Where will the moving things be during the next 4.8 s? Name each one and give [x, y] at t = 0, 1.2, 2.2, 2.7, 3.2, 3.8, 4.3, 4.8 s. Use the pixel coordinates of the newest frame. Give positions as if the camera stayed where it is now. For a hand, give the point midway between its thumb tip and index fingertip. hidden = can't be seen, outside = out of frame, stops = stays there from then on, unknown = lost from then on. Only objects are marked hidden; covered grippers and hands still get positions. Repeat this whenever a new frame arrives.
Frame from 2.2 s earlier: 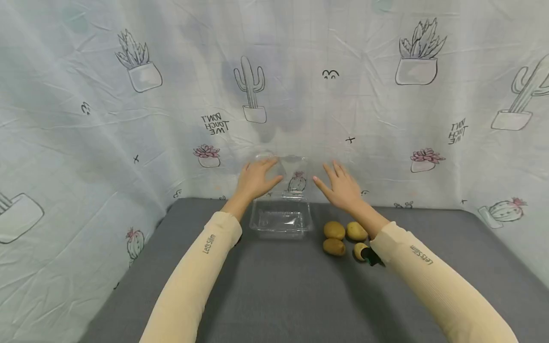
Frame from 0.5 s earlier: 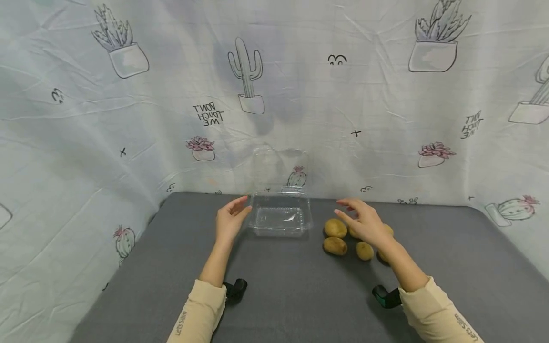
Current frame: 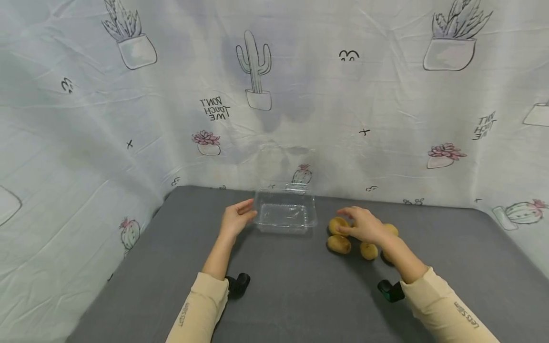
round yellow potato: [338, 226] [339, 227] [339, 222] [316, 199] [287, 202] [272, 204] stops
right hand: [335, 222] [332, 227] [333, 222] [308, 201] [278, 203] [266, 206] [261, 210] [261, 207]

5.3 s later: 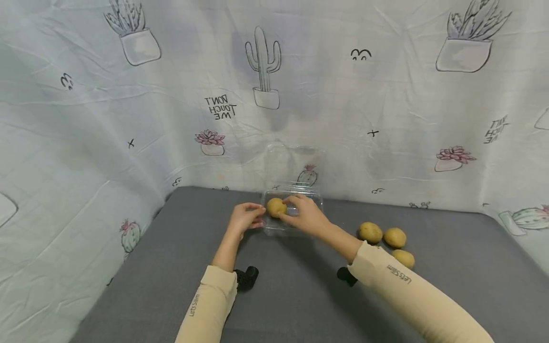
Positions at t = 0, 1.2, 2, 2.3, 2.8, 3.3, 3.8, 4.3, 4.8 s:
plump yellow potato: [370, 232] [370, 232] [368, 232] [367, 232] [363, 220] [332, 206] [307, 203] [297, 208] [293, 209]
right hand: [278, 210] [357, 232] [363, 236] [361, 235] [355, 223] [325, 210] [300, 207] [292, 212] [288, 212]

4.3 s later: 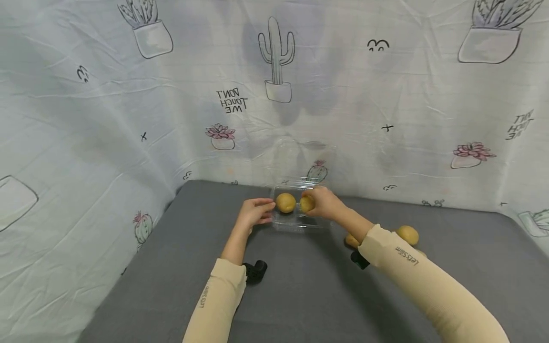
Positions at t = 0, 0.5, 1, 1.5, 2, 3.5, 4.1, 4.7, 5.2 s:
oval golden potato: [407, 235] [407, 235] [407, 235] [407, 235] [407, 235] [407, 235] [406, 233] [407, 230] [390, 212]
right hand: [302, 208] [298, 207] [297, 207] [297, 206] [302, 202] [401, 236] [401, 236] [402, 233] [385, 215]

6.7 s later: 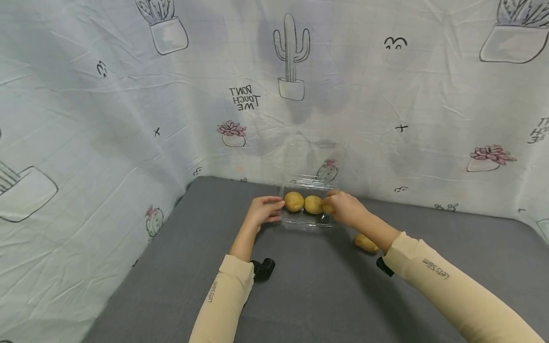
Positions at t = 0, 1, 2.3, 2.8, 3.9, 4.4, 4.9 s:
oblong brownish potato: [366, 243] [366, 243] [366, 243] [366, 243] [366, 240] [360, 216] [318, 203]
right hand: [327, 210] [323, 204] [320, 206] [329, 204] [359, 242] [351, 219] [313, 206]

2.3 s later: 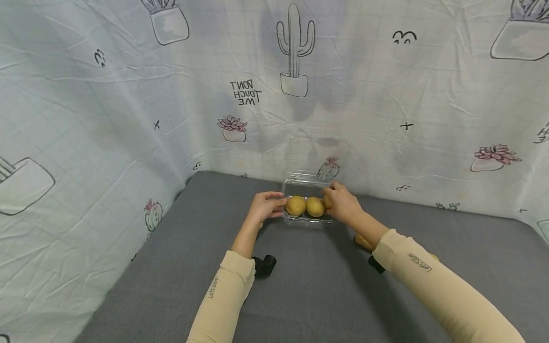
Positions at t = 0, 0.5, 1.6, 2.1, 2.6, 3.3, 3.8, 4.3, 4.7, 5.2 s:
oblong brownish potato: [363, 242] [363, 242] [367, 239] [362, 216] [320, 202] [307, 208] [297, 207] [294, 210] stops
right hand: [321, 204] [331, 202] [361, 242] [354, 218] [315, 205] [300, 211] [291, 212] [289, 213] [289, 213] [300, 206]

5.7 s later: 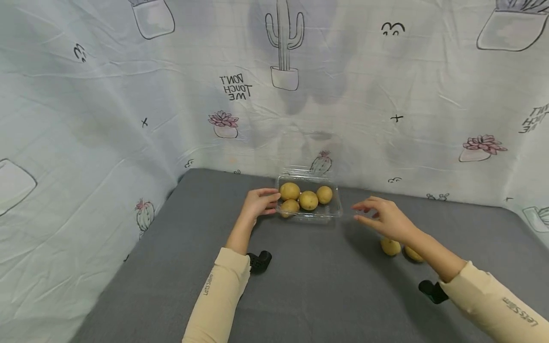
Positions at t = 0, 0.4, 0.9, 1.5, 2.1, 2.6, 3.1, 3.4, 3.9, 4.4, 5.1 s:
small yellow potato: [390, 246] [390, 246] [390, 245] [346, 202] [318, 202] [313, 208] [312, 208] [308, 208] stops
right hand: [352, 215] [382, 239] [382, 248] [339, 204] [310, 205] [307, 209] [305, 209] [302, 209] [302, 208] [300, 208] [319, 201]

